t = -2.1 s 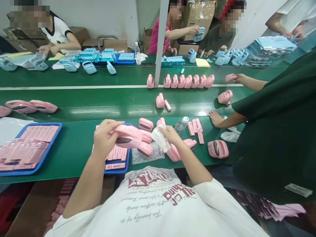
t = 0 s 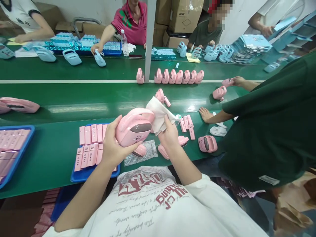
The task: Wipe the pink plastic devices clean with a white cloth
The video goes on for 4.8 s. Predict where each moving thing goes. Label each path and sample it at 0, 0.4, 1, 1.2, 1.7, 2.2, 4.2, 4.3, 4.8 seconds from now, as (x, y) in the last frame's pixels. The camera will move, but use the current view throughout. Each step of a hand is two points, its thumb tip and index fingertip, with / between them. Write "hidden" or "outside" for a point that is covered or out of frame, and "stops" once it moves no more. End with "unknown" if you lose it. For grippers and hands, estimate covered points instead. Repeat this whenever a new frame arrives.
white cloth: (159, 113) (141, 112) (159, 115) (152, 117) (158, 117) (160, 110) (161, 105) (145, 106) (140, 106)
pink speaker with handle: (135, 127) (134, 131) (136, 115) (136, 115) (140, 116) (142, 120) (116, 101) stops
small pink microphone: hidden hidden hidden hidden hidden hidden (157, 92) (140, 98) (139, 102)
left hand: (141, 142)/(123, 117) (143, 140)/(130, 120) (121, 111)/(133, 112) (125, 112)/(136, 113) (132, 116)/(141, 115) (143, 130)/(131, 115) (123, 110)/(124, 102) (128, 121)/(134, 114) (136, 121)/(134, 119)
right hand: (161, 114)/(157, 112) (138, 130)/(129, 122) (156, 127)/(151, 115) (142, 133)/(139, 122) (146, 133)/(147, 116) (159, 110)/(154, 110) (154, 99)/(157, 103) (142, 104)/(144, 105) (138, 96)/(138, 102)

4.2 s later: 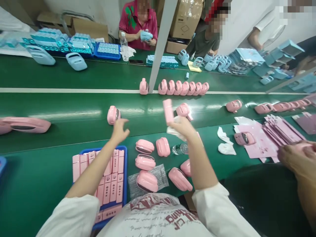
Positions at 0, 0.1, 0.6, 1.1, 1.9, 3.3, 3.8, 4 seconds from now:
white cloth: (175, 130) (153, 126) (147, 125) (142, 161) (199, 187) (185, 176) (185, 174) (173, 170)
pink speaker with handle: (145, 146) (145, 146) (139, 146) (127, 157) (177, 209) (153, 184) (163, 194) (164, 207)
small pink microphone: (168, 111) (146, 115) (143, 117) stops
left hand: (127, 131)/(128, 121) (133, 144)/(140, 135) (144, 146)/(141, 143) (133, 158)/(129, 153) outside/(158, 205) (137, 172)/(149, 170) (141, 182)/(149, 172) (151, 202)/(156, 196)
right hand: (167, 123)/(170, 126) (150, 125)/(152, 126) (145, 115)/(144, 120) (137, 173)/(128, 173) (204, 211)/(176, 168) (192, 192)/(171, 170) (194, 190)/(171, 174) (181, 179)/(166, 177)

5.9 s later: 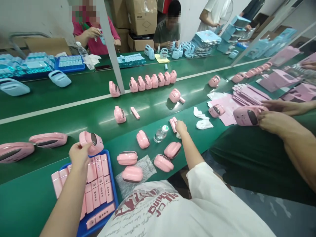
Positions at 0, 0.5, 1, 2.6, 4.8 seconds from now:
white cloth: (178, 134) (175, 127) (127, 134) (105, 139) (189, 133)
pink speaker with handle: (92, 143) (73, 124) (123, 113) stops
pink speaker with handle: (48, 140) (48, 140) (53, 142) (116, 146) (116, 146)
pink speaker with handle: (15, 151) (15, 151) (15, 151) (71, 141) (155, 129)
small pink microphone: (173, 124) (173, 117) (115, 127) (132, 117) (132, 117)
clear plastic bottle: (160, 134) (160, 134) (160, 134) (160, 134) (170, 130)
left hand: (92, 140)/(84, 143) (87, 127)/(85, 128) (54, 142)/(57, 139) (71, 140)/(74, 134) unknown
right hand: (174, 124)/(175, 123) (171, 114)/(172, 114) (115, 130)/(118, 127) (98, 142)/(94, 134) (176, 127)/(182, 121)

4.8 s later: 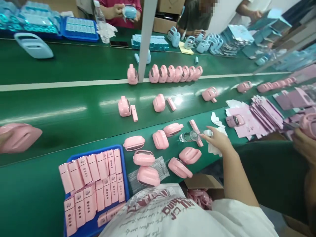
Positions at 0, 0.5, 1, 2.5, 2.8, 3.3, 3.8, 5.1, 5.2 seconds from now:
white cloth: (215, 144) hidden hidden hidden hidden hidden hidden (185, 154) (185, 150)
pink speaker with handle: hidden (143, 130) (157, 132) (159, 134) stops
pink speaker with handle: (144, 157) (144, 157) (144, 157) (142, 158) (138, 158) stops
pink speaker with handle: (148, 176) (148, 176) (148, 176) (148, 176) (148, 176) (147, 177) (139, 174) (138, 178) (138, 178)
pink speaker with handle: (180, 168) (180, 168) (180, 168) hidden hidden (178, 168) hidden (158, 165) (158, 165)
pink speaker with handle: hidden hidden hidden (40, 194) (40, 194) (40, 194) (40, 194) (19, 153) (83, 181)
right hand: (201, 133)/(207, 127) (171, 131)/(170, 127) unknown

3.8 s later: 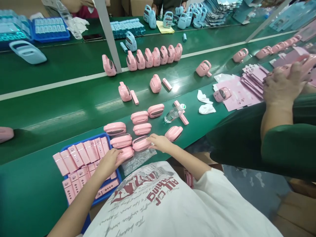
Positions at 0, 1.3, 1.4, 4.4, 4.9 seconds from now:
white cloth: hidden (166, 132) (165, 129) (142, 144) (155, 149)
pink speaker with handle: (5, 134) (2, 141) (32, 142) (135, 167) (135, 167)
left hand: (123, 156)/(121, 154) (33, 133)/(21, 142) (67, 144)/(54, 151) unknown

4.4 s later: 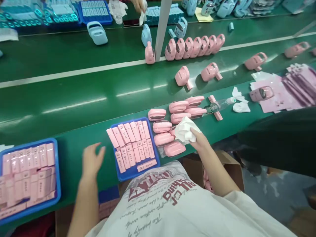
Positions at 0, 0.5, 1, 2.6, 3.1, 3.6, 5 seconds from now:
white cloth: (186, 130) (194, 137) (180, 135) (175, 143) (168, 151) (163, 162) (151, 152)
small pink microphone: hidden (128, 152) (143, 154) (177, 158) (180, 163) (175, 166) (159, 152)
right hand: (189, 127)/(187, 124) (197, 133)/(193, 131) (183, 134)/(178, 132) (183, 154)/(173, 149) (177, 148)/(175, 154) (168, 158)/(167, 163) (150, 144)/(149, 142)

